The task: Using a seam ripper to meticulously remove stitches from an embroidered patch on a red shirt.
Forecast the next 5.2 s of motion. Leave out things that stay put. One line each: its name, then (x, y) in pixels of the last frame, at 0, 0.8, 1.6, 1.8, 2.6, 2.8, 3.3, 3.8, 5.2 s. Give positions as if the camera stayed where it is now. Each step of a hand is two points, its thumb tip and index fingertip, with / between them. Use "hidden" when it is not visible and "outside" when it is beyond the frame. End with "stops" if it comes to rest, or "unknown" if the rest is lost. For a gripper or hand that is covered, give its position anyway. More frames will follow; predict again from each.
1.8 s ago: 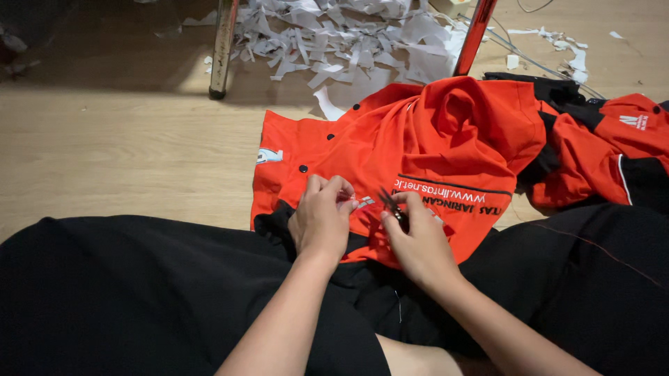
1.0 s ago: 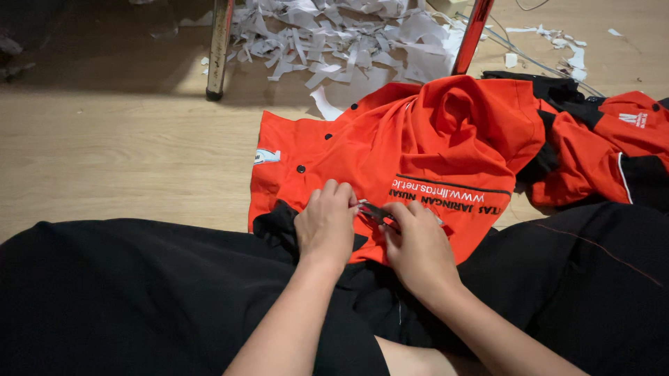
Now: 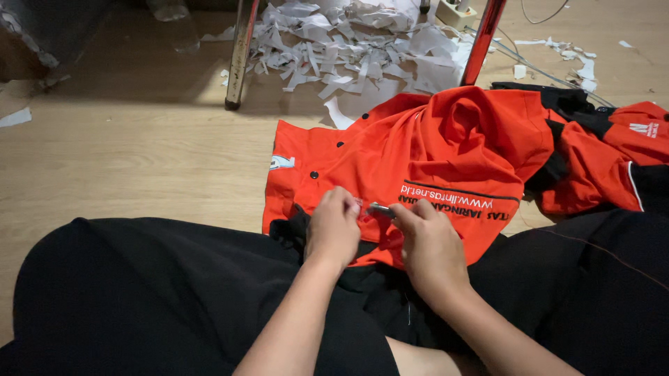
small black thread snips: (383, 210) (357, 207) (398, 204) (387, 207) (380, 223) (378, 218) (399, 208) (364, 222) (380, 219)
left hand: (353, 206)/(351, 207) (334, 199)/(324, 192) (365, 224)/(358, 215) (365, 221)/(356, 220) (361, 223)/(357, 221) (360, 219)/(357, 218) (356, 218)/(353, 219) (354, 207)/(350, 211) (361, 229)/(356, 214)
right hand: (399, 224)/(392, 214) (368, 220)/(360, 205) (395, 207)/(398, 188) (387, 217)/(388, 196) (387, 237)/(378, 219) (384, 233)/(376, 216) (394, 218)/(391, 203) (368, 236)/(361, 219) (385, 235)/(381, 216)

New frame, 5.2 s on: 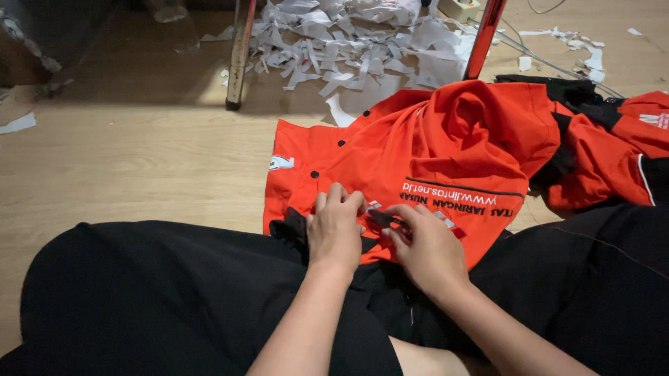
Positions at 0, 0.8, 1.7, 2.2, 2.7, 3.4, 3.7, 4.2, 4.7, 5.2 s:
left hand: (364, 229)/(359, 214) (368, 228)/(360, 215) (364, 228)/(358, 223) (363, 229)/(357, 225) (339, 211)/(340, 209) (364, 226)/(348, 222) (361, 218)/(355, 223) (353, 211)/(351, 216) (357, 225)/(360, 212) (365, 215)/(360, 217)

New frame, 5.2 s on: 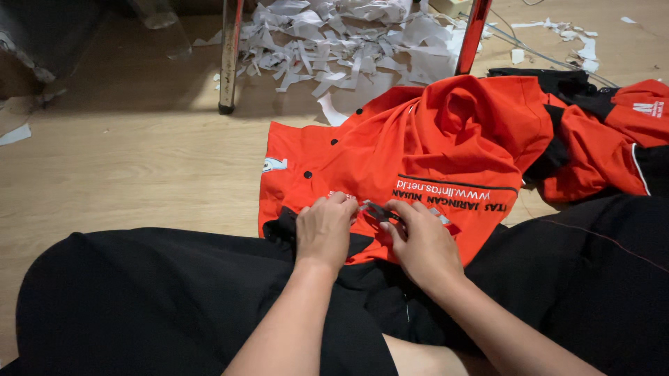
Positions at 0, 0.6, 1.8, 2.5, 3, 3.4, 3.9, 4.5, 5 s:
small black thread snips: (382, 213) (376, 222) (377, 219) (374, 218) (367, 218) (366, 219) (375, 218) (372, 214) (367, 216)
left hand: (359, 214)/(354, 217) (354, 215)/(352, 217) (352, 217)/(347, 218) (350, 212)/(347, 210) (352, 228)/(353, 198) (352, 227)/(354, 205) (356, 217)/(352, 211) (349, 207)/(343, 207) (347, 206)/(344, 207)
right hand: (386, 227)/(384, 210) (383, 236)/(377, 217) (381, 233)/(376, 216) (379, 232)/(373, 217) (375, 226)/(368, 211) (378, 224)/(368, 213) (384, 227)/(378, 217) (377, 223)/(371, 210) (376, 222)/(369, 214)

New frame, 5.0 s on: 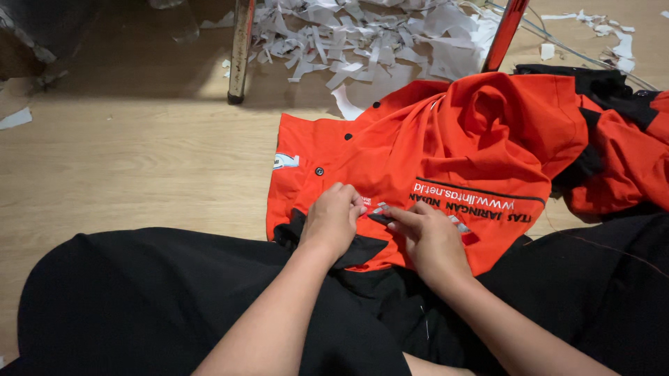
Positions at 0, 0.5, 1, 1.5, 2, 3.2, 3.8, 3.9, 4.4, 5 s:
small black thread snips: (383, 219) (386, 223) (386, 221) (397, 211) (391, 216) (391, 216) (374, 214) (375, 215) (375, 223) (383, 212)
left hand: (362, 208)/(358, 209) (369, 229)/(367, 200) (370, 232)/(367, 198) (367, 228)/(362, 202) (362, 212)/(362, 203) (365, 205)/(359, 208) (358, 219)/(358, 202) (359, 223)/(359, 203) (359, 227)/(362, 202) (363, 209)/(358, 207)
right hand: (392, 226)/(384, 217) (396, 233)/(389, 218) (396, 232)/(389, 217) (406, 218)/(398, 204) (390, 226)/(388, 207) (391, 227)/(386, 209) (384, 228)/(378, 215) (385, 227)/(379, 216) (389, 222)/(379, 217) (391, 221)/(385, 206)

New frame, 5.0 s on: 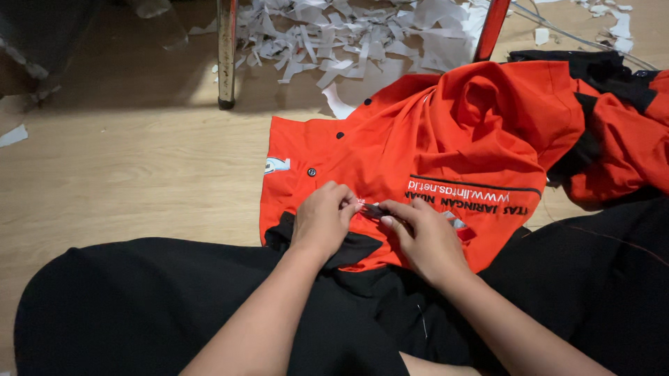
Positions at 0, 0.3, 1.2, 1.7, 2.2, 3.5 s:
small black thread snips: (377, 211) (372, 213) (372, 212) (378, 205) (387, 215) (454, 192)
left hand: (358, 209)/(353, 207) (354, 201)/(351, 203) (360, 196)/(359, 197) (339, 180)/(338, 185) (340, 212)/(337, 205) (315, 208)/(305, 205)
right hand: (385, 220)/(380, 205) (382, 222)/(377, 208) (382, 222)/(375, 208) (386, 215)/(379, 201) (388, 220)/(387, 201) (427, 194)/(453, 176)

